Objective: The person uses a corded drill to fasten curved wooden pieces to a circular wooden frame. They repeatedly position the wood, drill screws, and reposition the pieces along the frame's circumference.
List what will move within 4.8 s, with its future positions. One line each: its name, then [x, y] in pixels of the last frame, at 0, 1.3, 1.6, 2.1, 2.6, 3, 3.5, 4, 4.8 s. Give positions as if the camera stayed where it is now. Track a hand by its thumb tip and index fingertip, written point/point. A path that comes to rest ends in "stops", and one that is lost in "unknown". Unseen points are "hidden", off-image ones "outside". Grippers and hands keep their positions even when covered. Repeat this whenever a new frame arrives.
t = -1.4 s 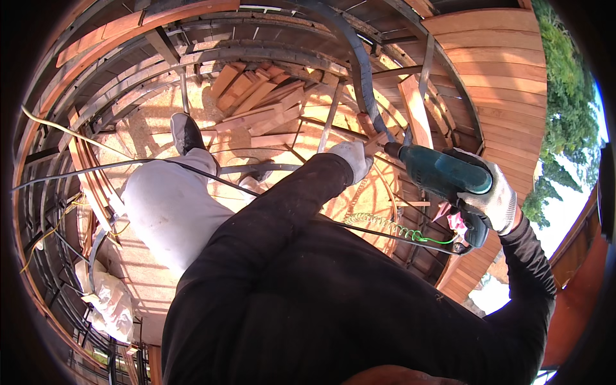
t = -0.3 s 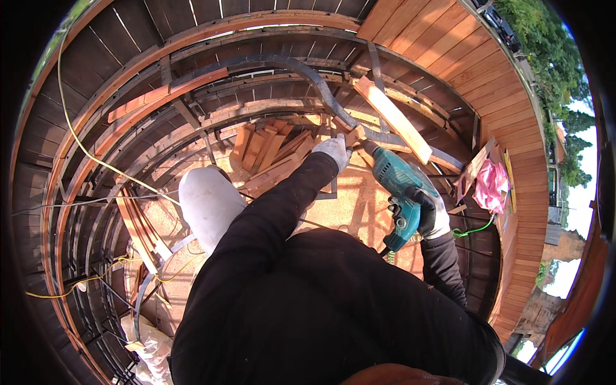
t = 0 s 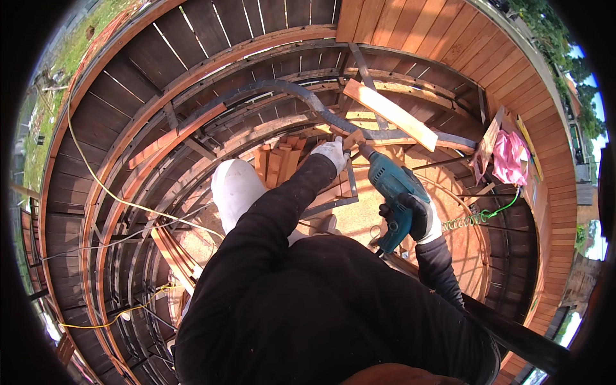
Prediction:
teal corded drill: [395, 188] [320, 200] [311, 195] [293, 181] [290, 176] [289, 175] [287, 174] stops
left hand: [349, 153]/[338, 143] [308, 119]/[319, 113] [312, 114]/[333, 108] stops
right hand: [408, 197]/[403, 172] [304, 224]/[336, 208] [291, 217]/[324, 200] [270, 201]/[306, 188] [266, 191]/[302, 182] [264, 189]/[300, 181] stops

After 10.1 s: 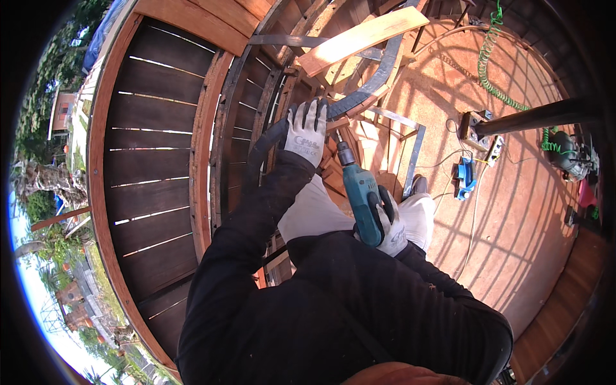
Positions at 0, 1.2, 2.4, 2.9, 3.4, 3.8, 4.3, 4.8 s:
teal corded drill: [362, 200] [378, 194] [410, 194] [452, 197] [456, 176] [399, 205] [397, 194] [382, 192]
left hand: [320, 130]/[322, 105] [303, 138]/[295, 99] [306, 128]/[290, 103] [302, 133]/[284, 107] [373, 149]/[355, 158] [363, 178]/[370, 170] [385, 163]/[376, 158] [369, 161]/[367, 156]
right hand: [362, 226]/[376, 200] [374, 228]/[384, 191] [417, 219]/[420, 184] [463, 218]/[459, 184] [466, 195]/[460, 160] [428, 229]/[415, 187] [420, 225]/[413, 191] [406, 220]/[400, 185]

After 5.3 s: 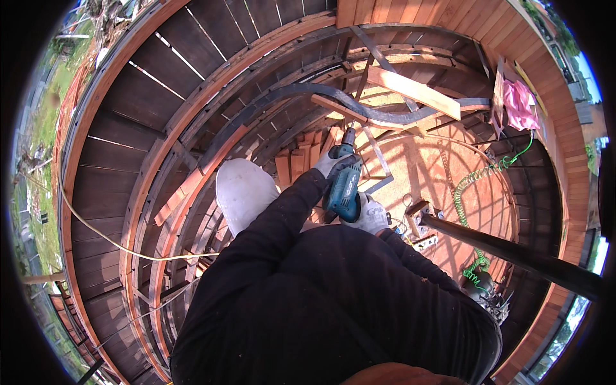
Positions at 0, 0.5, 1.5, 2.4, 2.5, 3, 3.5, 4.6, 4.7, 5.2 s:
teal corded drill: [344, 185] [339, 180] [337, 186] [348, 191] [351, 195] [400, 226] [410, 234] [398, 223] [395, 220] [347, 193]
left hand: [355, 157]/[353, 153] [349, 173]/[350, 168] [348, 177]/[347, 175] [358, 184]/[357, 180] [362, 190]/[361, 184] [326, 113]/[306, 90] [325, 110]/[322, 79] [321, 111]/[325, 82] [320, 108]/[321, 76] [348, 179]/[351, 175]
right hand: [342, 217]/[356, 193] [330, 219]/[340, 196] [334, 228]/[345, 207] [344, 226]/[344, 202] [351, 224]/[347, 203] [401, 226]/[393, 221] [419, 230]/[406, 229] [396, 231]/[392, 223] [394, 233]/[389, 222] [348, 220]/[355, 190]

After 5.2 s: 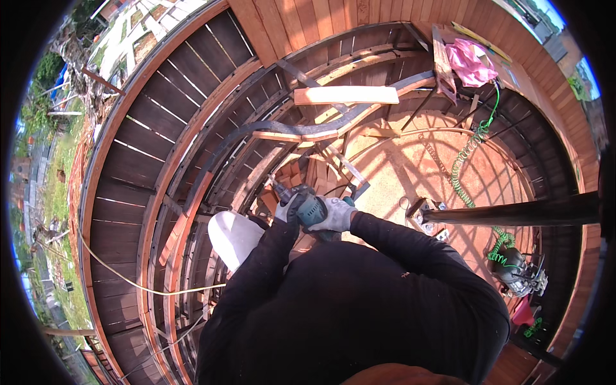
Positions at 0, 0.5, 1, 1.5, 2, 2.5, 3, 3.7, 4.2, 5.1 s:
teal corded drill: [306, 207] [288, 218] [295, 189] [344, 188] [361, 207] [336, 205] [307, 211] [308, 211] [306, 211] [286, 201]
left hand: [301, 194]/[307, 190] [292, 206]/[291, 203] [261, 167]/[275, 169] [195, 126]/[190, 126] [184, 128]/[178, 131] [212, 128]/[214, 126] [282, 150]/[289, 149] [279, 149]/[290, 150] [280, 149]/[290, 150] [290, 147]/[299, 146]
right hand: [311, 230]/[316, 203] [340, 201]/[341, 188] [313, 214]/[300, 175] [352, 216]/[352, 198] [365, 232]/[366, 217] [334, 236]/[346, 216] [297, 243]/[321, 214] [298, 239]/[321, 212] [295, 241]/[319, 213] [277, 225]/[291, 200]

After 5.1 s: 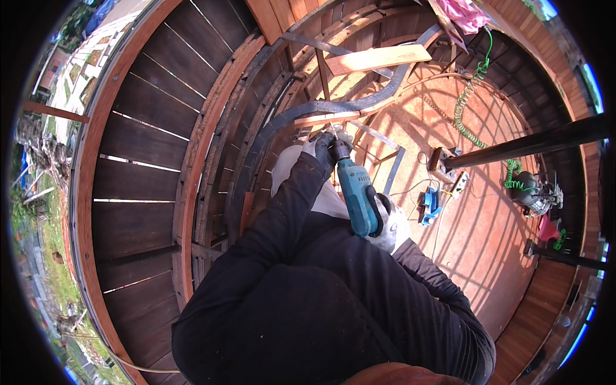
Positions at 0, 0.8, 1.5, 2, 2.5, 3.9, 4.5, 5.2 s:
teal corded drill: [357, 194] [350, 195] stops
left hand: [332, 131]/[340, 127] [330, 129]/[339, 128] [347, 169]/[357, 169] stops
right hand: [361, 226]/[371, 190] [348, 226]/[361, 194] [353, 233]/[359, 206] [349, 235]/[356, 217] [350, 238]/[359, 213] [353, 238]/[359, 213] stops

